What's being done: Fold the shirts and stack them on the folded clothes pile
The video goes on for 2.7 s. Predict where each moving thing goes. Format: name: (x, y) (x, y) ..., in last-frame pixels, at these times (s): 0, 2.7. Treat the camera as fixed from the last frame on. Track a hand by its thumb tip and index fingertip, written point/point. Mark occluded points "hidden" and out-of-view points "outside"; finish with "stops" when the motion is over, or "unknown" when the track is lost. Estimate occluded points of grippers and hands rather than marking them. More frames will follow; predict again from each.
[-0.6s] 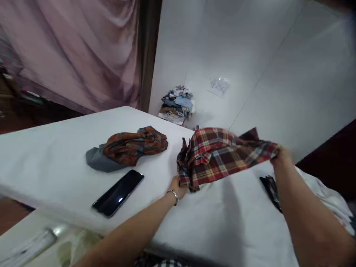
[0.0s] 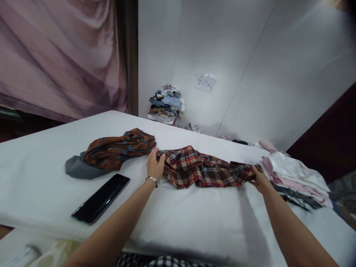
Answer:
red and brown plaid shirt: (201, 169) (210, 149)
right hand: (249, 167)/(250, 168) (268, 163)/(280, 155)

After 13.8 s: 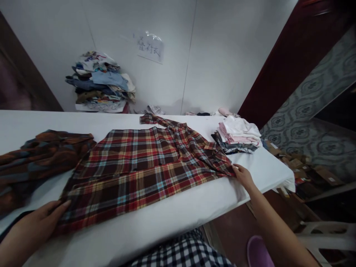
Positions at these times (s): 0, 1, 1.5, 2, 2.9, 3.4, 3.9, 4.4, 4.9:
red and brown plaid shirt: (156, 168) (157, 166) (165, 165) (165, 166) (160, 165) (166, 161) (167, 163) (154, 165) (151, 167)

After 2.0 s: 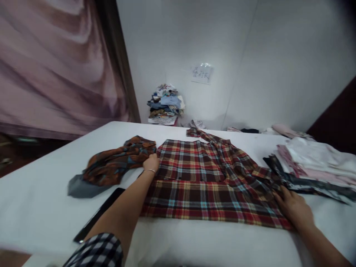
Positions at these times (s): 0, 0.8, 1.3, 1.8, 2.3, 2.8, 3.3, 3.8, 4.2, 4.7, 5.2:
red and brown plaid shirt: (206, 181) (202, 179) (207, 175) (211, 179) (197, 176) (196, 179) (196, 180) (194, 178) stops
left hand: (158, 158)/(155, 158) (225, 154)/(227, 152) (231, 152)/(230, 151) (227, 134)/(225, 134) (195, 201)/(203, 193) (176, 182)/(181, 184) (159, 196)/(164, 199) (161, 197)/(166, 198) (161, 199)/(166, 198) (158, 202)/(165, 199) (175, 196)/(175, 182)
right hand: (275, 194)/(279, 189) (265, 199)/(260, 196) (265, 198)/(258, 194) (265, 198)/(260, 190) (267, 202)/(264, 201) (269, 213)/(265, 207) (281, 215)/(275, 214) (296, 210)/(297, 218) (296, 214)/(295, 213) (274, 201)/(272, 203) (224, 194)/(223, 178)

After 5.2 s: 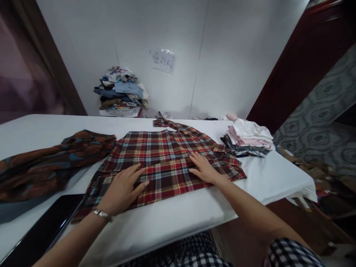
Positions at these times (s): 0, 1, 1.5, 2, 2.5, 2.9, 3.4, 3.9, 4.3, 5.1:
red and brown plaid shirt: (164, 163) (165, 166) (169, 169) (170, 169) (170, 177) (170, 179) (166, 159) (168, 175) stops
left hand: (144, 184)/(143, 172) (146, 188)/(145, 174) (135, 149)/(132, 147) (130, 137)/(129, 139) (129, 177)/(134, 172) (144, 167)/(145, 164) (124, 126)/(120, 128) (94, 196)/(104, 190) (103, 206)/(113, 202) (170, 185)/(186, 174)
right hand: (192, 170)/(190, 158) (198, 144)/(196, 143) (203, 137)/(205, 138) (200, 134)/(199, 135) (208, 151)/(206, 148) (181, 142)/(183, 141) (216, 100)/(218, 100) (234, 174)/(230, 165) (234, 183)/(229, 172) (200, 187)/(196, 193)

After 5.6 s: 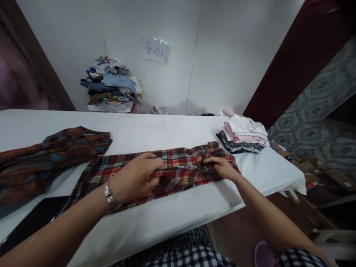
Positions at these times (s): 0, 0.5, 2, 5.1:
left hand: (156, 176)/(160, 175) (136, 198)/(143, 192) unknown
right hand: (215, 169)/(203, 164) (208, 160)/(205, 160) (201, 147)/(201, 149) (189, 155)/(191, 148)

